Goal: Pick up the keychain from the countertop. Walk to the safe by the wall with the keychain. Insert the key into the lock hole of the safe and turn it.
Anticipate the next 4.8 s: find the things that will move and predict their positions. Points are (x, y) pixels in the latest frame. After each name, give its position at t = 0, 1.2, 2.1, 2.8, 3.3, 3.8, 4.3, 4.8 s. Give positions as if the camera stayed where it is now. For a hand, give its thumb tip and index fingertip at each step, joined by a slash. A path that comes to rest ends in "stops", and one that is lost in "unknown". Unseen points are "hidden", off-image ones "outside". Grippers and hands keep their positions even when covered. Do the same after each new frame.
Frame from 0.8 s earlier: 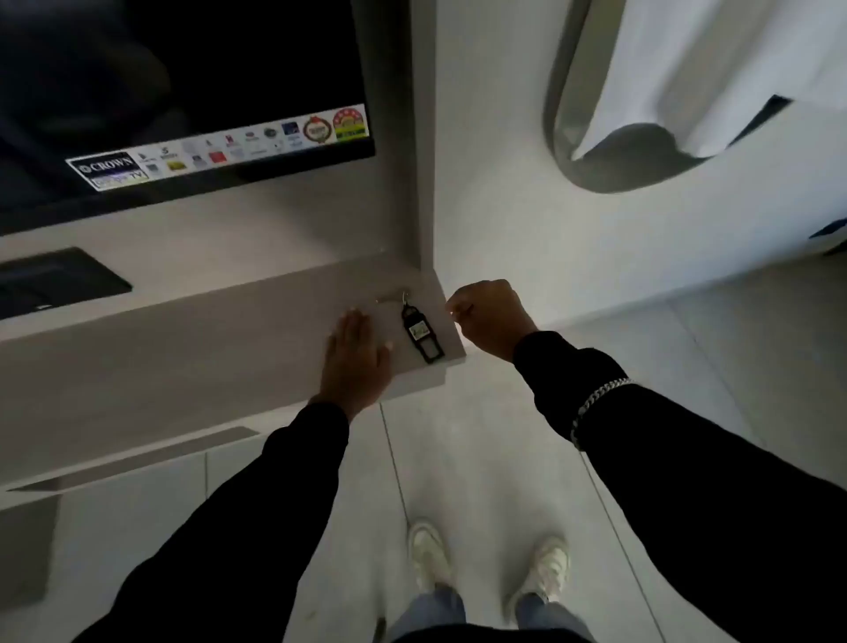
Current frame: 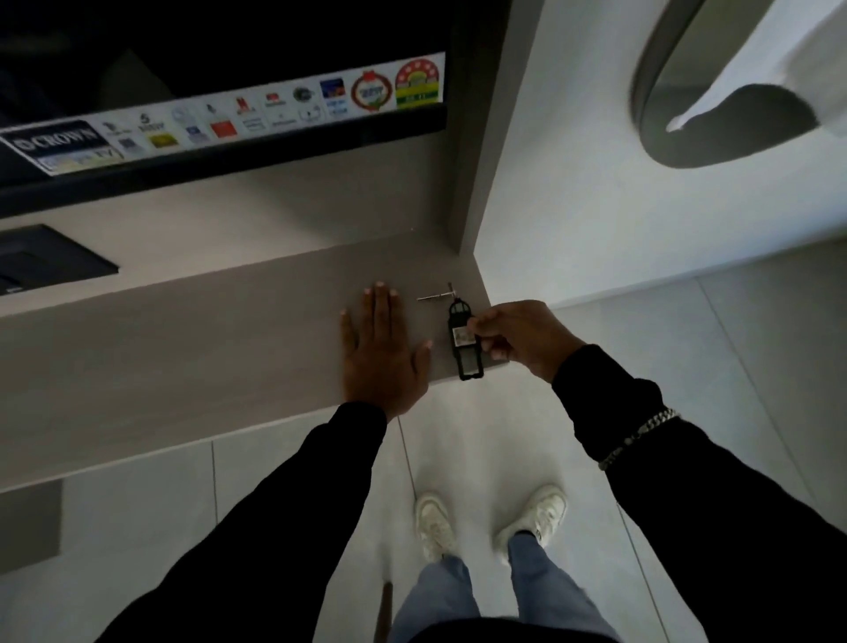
black keychain tag with key: (463, 335) outside outside outside outside outside outside outside
left hand: (425, 342)/(390, 298) outside outside outside outside outside outside outside
right hand: (469, 328)/(473, 330) outside outside outside outside outside outside outside

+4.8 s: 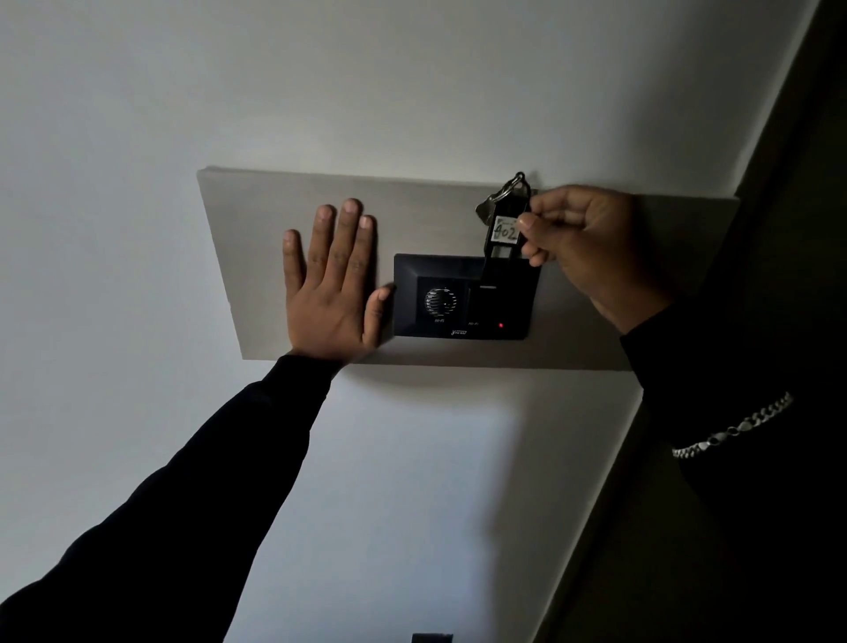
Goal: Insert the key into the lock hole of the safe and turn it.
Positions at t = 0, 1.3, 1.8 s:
black keychain tag with key: (504, 231) (486, 261) (487, 260)
left hand: (381, 279)/(359, 214) (381, 276)/(359, 212) (388, 220)/(365, 145)
right hand: (521, 217)/(523, 210) (498, 214)/(487, 219) (495, 215)/(493, 223)

